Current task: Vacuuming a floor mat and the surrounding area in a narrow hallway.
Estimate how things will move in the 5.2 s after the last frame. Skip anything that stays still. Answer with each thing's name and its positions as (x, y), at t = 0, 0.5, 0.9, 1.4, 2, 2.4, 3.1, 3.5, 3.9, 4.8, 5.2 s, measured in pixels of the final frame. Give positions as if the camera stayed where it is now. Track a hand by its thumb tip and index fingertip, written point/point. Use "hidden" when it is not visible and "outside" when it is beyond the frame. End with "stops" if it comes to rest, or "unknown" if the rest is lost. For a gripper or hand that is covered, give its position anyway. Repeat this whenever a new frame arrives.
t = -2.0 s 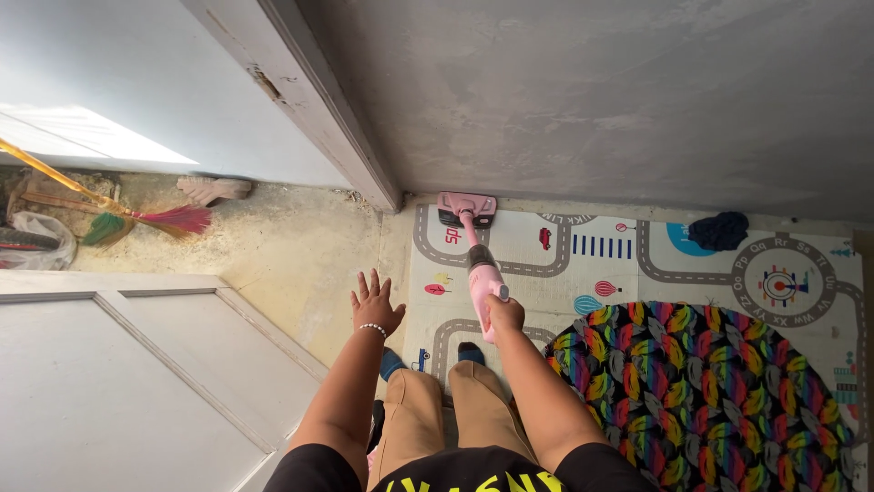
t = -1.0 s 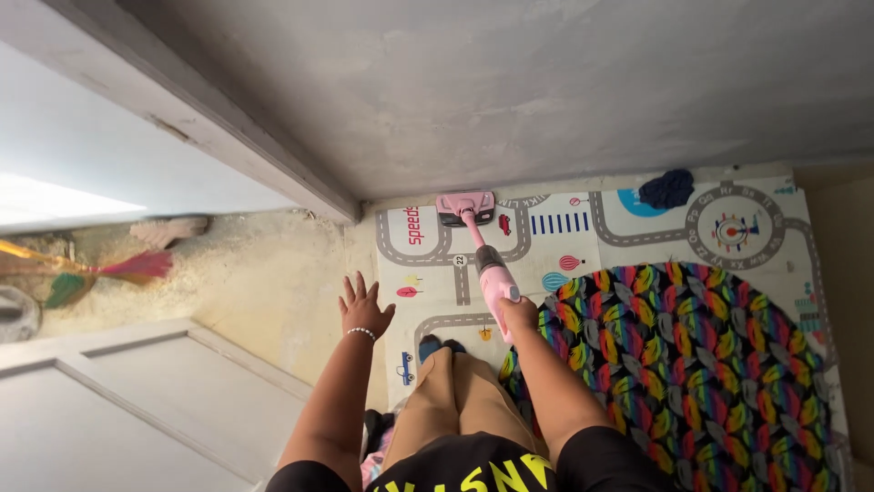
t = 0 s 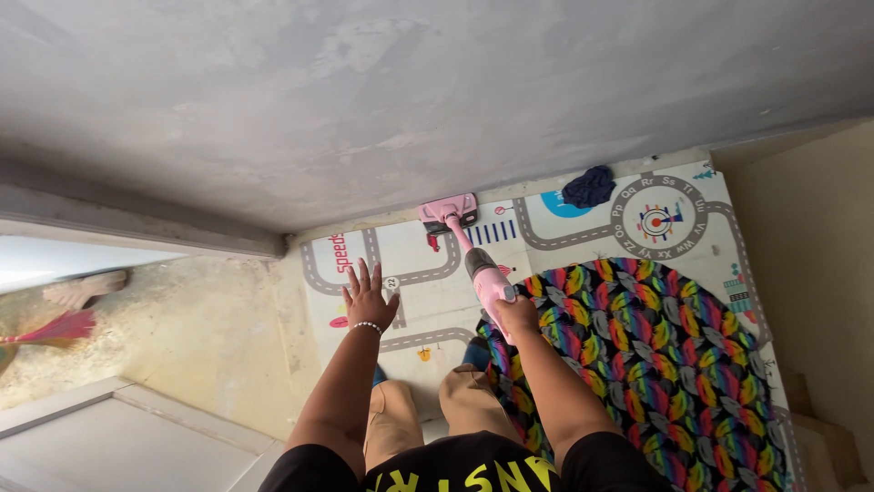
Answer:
pink stick vacuum cleaner: (477, 261) (522, 251) (555, 241) (561, 230) (584, 223) (627, 219) (653, 218) (660, 210) (667, 208) (674, 212) (651, 206)
left hand: (397, 297)/(376, 263) (439, 279)/(416, 253) (461, 272)/(442, 244) (520, 218)/(523, 171) (511, 216)/(507, 172) (576, 230)/(567, 188) (601, 255)/(582, 228) (621, 246)/(607, 223) (636, 228)/(627, 214) (610, 213)/(600, 204) (600, 213)/(591, 207)
right hand: (497, 303)/(504, 307) (545, 290)/(548, 297) (575, 279)/(578, 285) (578, 262)/(581, 269) (606, 256)/(608, 265) (656, 251)/(657, 260) (688, 252)/(687, 253) (695, 232)/(699, 240) (730, 229)/(724, 233) (734, 203)/(742, 200) (719, 182)/(724, 182)

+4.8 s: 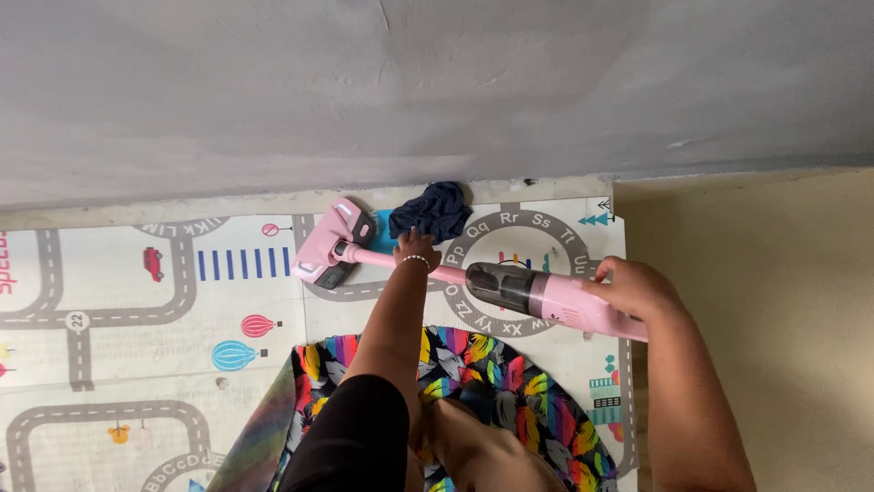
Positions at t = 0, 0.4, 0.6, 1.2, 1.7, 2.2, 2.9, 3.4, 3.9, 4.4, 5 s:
pink stick vacuum cleaner: (492, 283) (490, 256) (497, 251) (502, 271) (482, 322) (364, 274) (434, 299) (477, 292) (493, 345) (398, 339) (429, 333)
dark navy cloth: (434, 212) (442, 212) (448, 210) (456, 239) (467, 249) (444, 284) (363, 282) (303, 319) (380, 306) (236, 346) (293, 347)
left hand: (438, 253)/(432, 235) (446, 243)/(443, 230) (442, 240)/(441, 224) (443, 247)/(442, 247) (481, 284)/(478, 301) (461, 290)/(456, 297) (334, 284)/(317, 284) (312, 301)/(289, 304) (348, 310)/(327, 306) (230, 348)/(216, 332) (260, 358)/(244, 336)
right hand: (580, 292)/(600, 284) (590, 239)/(602, 240) (594, 231)/(608, 237) (586, 278)/(602, 269) (530, 341)/(564, 265) (472, 311)/(483, 279) (501, 329)/(500, 288) (545, 329)/(552, 293) (550, 392)/(563, 407) (410, 406)/(418, 425) (461, 387)/(468, 409)

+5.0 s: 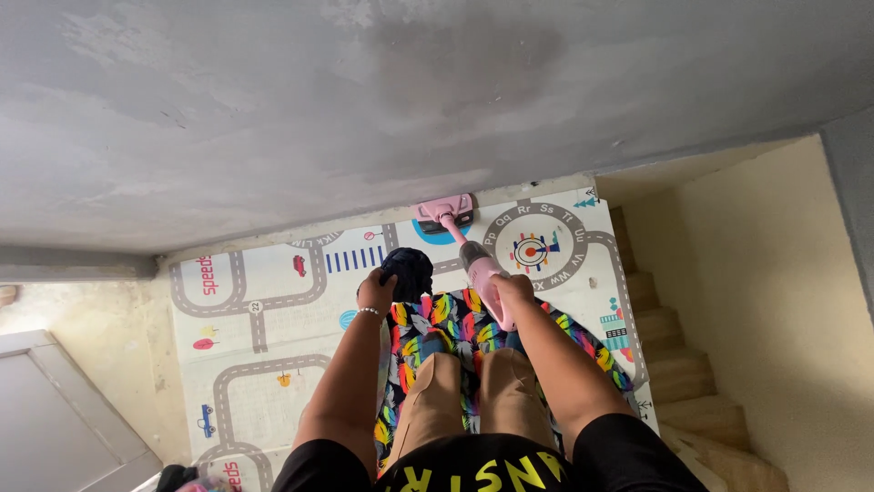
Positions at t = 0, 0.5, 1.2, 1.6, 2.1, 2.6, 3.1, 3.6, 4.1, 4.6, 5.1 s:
pink stick vacuum cleaner: (472, 256) (537, 244) (599, 235) (608, 233) (619, 233) (587, 247) (496, 290) (486, 294) (571, 292) (608, 289) (607, 278)
dark navy cloth: (407, 273) (455, 263) (501, 249) (502, 255) (488, 254) (470, 265) (413, 285) (403, 288) (469, 298) (497, 289) (500, 307)
left hand: (394, 277)/(383, 271) (446, 265)/(432, 260) (499, 252)/(484, 249) (496, 256)/(482, 251) (489, 259)/(475, 253) (461, 271)/(450, 266) (404, 285)/(396, 284) (398, 294)/(386, 292) (455, 297)/(444, 298) (493, 297)/(482, 298) (492, 312)/(479, 309)
right hand: (491, 278)/(496, 291) (556, 268)/(560, 283) (617, 261)/(623, 271) (630, 263)/(636, 273) (635, 263)/(642, 273) (591, 284)/(602, 297) (506, 329)/(525, 322) (507, 330)/(519, 322) (592, 331)/(605, 328) (620, 334)/(631, 338) (619, 313)/(630, 319)

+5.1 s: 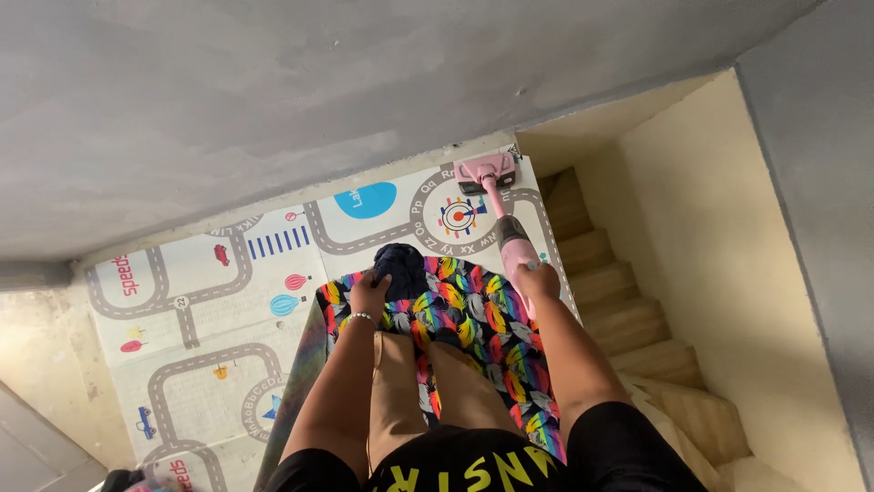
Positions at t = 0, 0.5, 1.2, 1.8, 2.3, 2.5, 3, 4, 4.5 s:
pink stick vacuum cleaner: (509, 231) (519, 283) (483, 296) (380, 317) (336, 333) (327, 333) (285, 346) (224, 364) (191, 387)
dark navy cloth: (399, 271) (395, 292) (339, 322) (288, 344) (248, 385) (231, 398) (208, 407) (198, 458) outside
left hand: (389, 276)/(379, 275) (385, 290)/(376, 293) (328, 329)/(321, 328) (272, 358)/(271, 360) (237, 394)/(234, 396) (223, 404)/(220, 408) (196, 424)/(198, 427) (193, 469)/(197, 472) outside
right hand: (521, 264)/(536, 270) (532, 327)/(544, 330) (482, 337)/(499, 343) (391, 362)/(410, 360) (352, 375)/(373, 366) (344, 375)/(365, 365) (321, 379)/(338, 360) (266, 369)/(279, 351) (226, 395)/(242, 374)

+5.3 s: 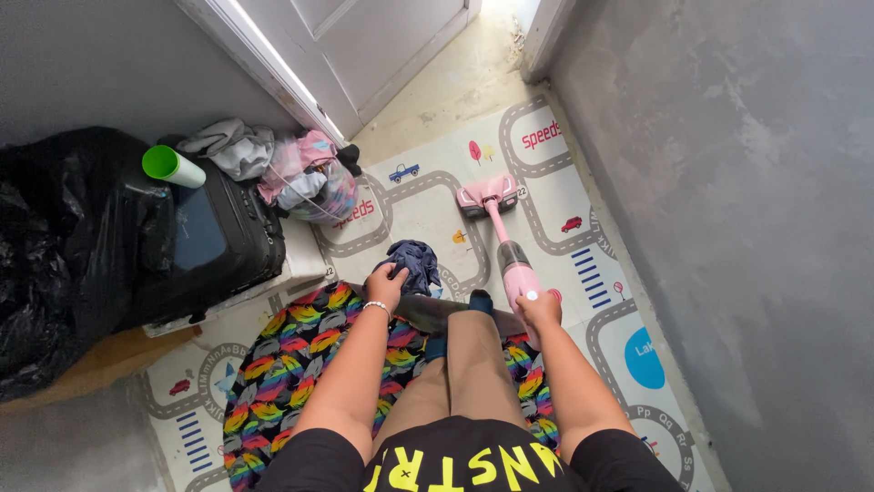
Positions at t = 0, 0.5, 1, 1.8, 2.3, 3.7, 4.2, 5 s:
pink stick vacuum cleaner: (509, 256) (513, 221) (514, 196) (487, 165) (455, 152) (438, 160) (448, 168) (429, 185)
dark navy cloth: (414, 267) (429, 236) (445, 219) (389, 187) (348, 190) (353, 174) (376, 162) (376, 162)
left hand: (407, 269)/(401, 267) (421, 238)/(413, 235) (436, 212)/(430, 212) (369, 175)/(367, 177) (319, 174)/(315, 181) (305, 185)/(299, 183) (357, 207)/(360, 207) (410, 226)/(422, 244)
right hand: (518, 297)/(532, 300) (526, 259)/(539, 264) (528, 233)/(541, 237) (500, 186)/(512, 198) (455, 171)/(465, 181) (441, 177)/(445, 186) (458, 202)/(465, 212) (423, 211)/(416, 227)

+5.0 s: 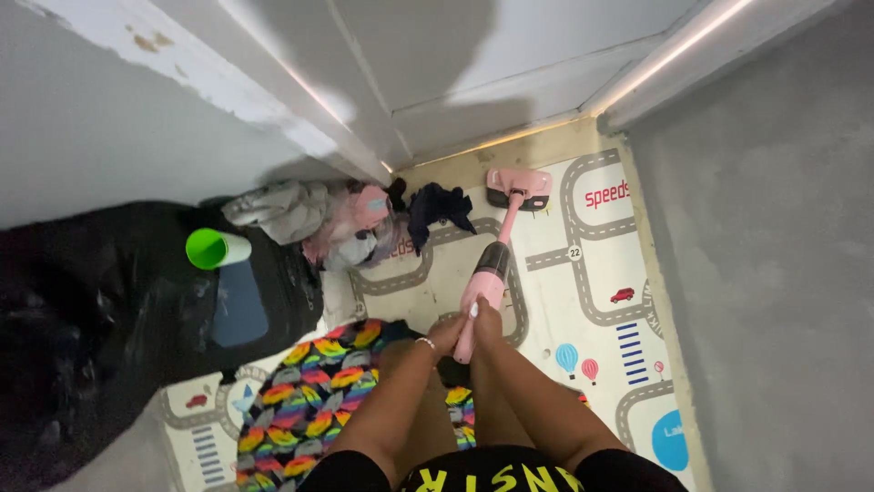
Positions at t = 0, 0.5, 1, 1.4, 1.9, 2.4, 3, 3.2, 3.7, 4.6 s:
pink stick vacuum cleaner: (493, 261) (477, 249) (438, 250) (465, 228) (412, 270) (407, 284) (418, 276) (422, 279) (450, 309) (474, 391)
left hand: (467, 307)/(476, 323) (439, 306)/(440, 303) (393, 299)/(379, 283) (434, 266)/(417, 250) (369, 311)/(360, 290) (368, 324)/(364, 307) (381, 323)/(384, 299) (402, 325)/(392, 307) (400, 346)/(412, 343) (407, 300)/(406, 290)
right hand: (484, 293)/(473, 304) (458, 267)/(460, 293) (489, 310)/(483, 312) (503, 316)/(498, 316) (519, 348)/(514, 348) (519, 357)/(516, 357) (435, 326)/(430, 326) (414, 316)/(406, 321) (435, 349)/(437, 363) (465, 450)/(469, 465)

